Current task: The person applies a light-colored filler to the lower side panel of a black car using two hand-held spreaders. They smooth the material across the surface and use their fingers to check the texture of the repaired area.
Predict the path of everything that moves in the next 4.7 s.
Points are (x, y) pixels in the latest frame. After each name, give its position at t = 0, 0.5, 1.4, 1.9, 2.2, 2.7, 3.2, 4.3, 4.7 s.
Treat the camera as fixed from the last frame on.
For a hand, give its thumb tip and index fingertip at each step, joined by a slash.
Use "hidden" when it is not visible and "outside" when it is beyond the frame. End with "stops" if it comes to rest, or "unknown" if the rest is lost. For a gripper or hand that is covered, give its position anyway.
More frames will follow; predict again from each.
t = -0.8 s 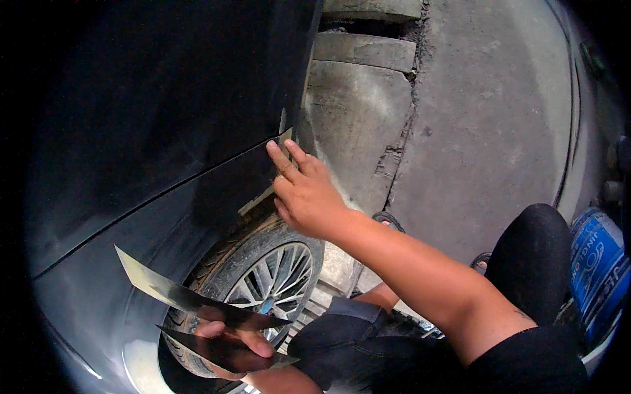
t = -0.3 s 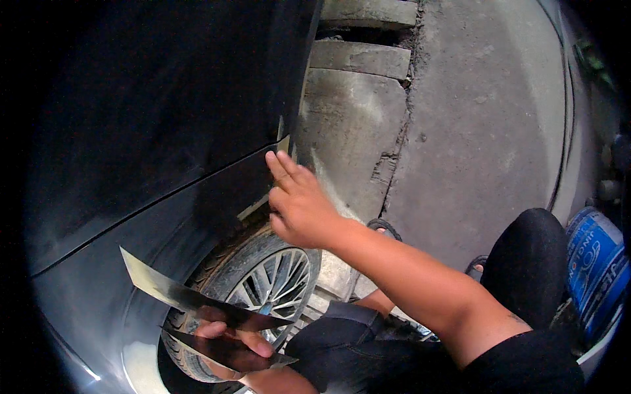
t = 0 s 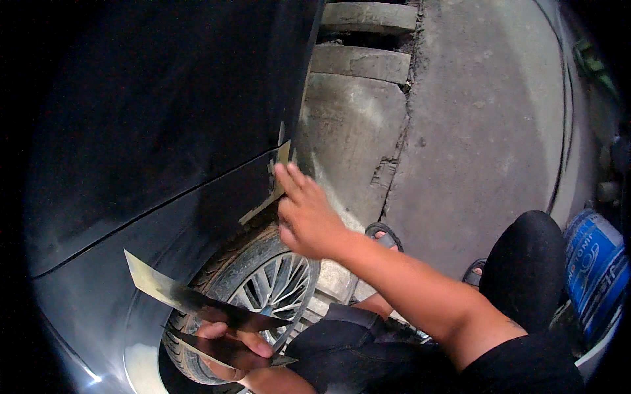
metal spreader with filler-coated edge: (200, 301) (211, 293) (216, 290) (216, 278) (207, 275) (178, 301) (272, 156) outside outside
metal spreader loaded with filler: (229, 352) (234, 345) (233, 341) (223, 321) (224, 316) (179, 334) (257, 315) outside outside
left hand: (213, 344)/(217, 324) (226, 344)/(219, 319) (224, 339)/(217, 308) (221, 326)/(216, 301) (201, 315)/(209, 297) (204, 357)/(200, 327) (235, 340)/(256, 290) outside/(156, 379) outside
right hand: (287, 226)/(288, 211) (284, 214)/(286, 196) (280, 192)/(284, 187) (276, 219)/(277, 222) (255, 223)/(257, 227) (246, 249)/(242, 249) (322, 152)/(336, 165) outside/(341, 382) outside

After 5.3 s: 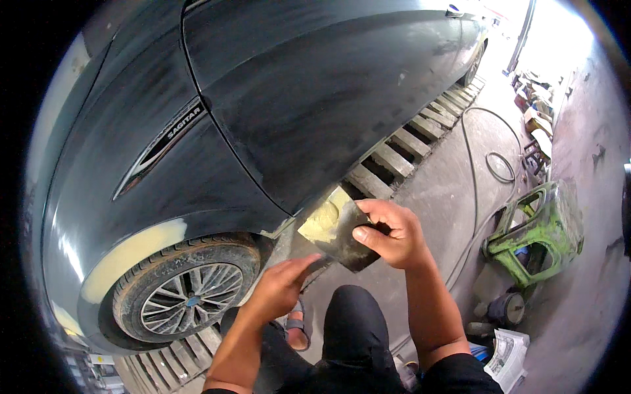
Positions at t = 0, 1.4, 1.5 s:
metal spreader loaded with filler: (314, 273) (267, 262) (272, 271)
left hand: (304, 274)/(310, 255) (260, 274)/(258, 261) (263, 283)/(263, 269)
right hand: (358, 237)/(354, 211) (343, 259)/(337, 228) (345, 259)/(335, 230)

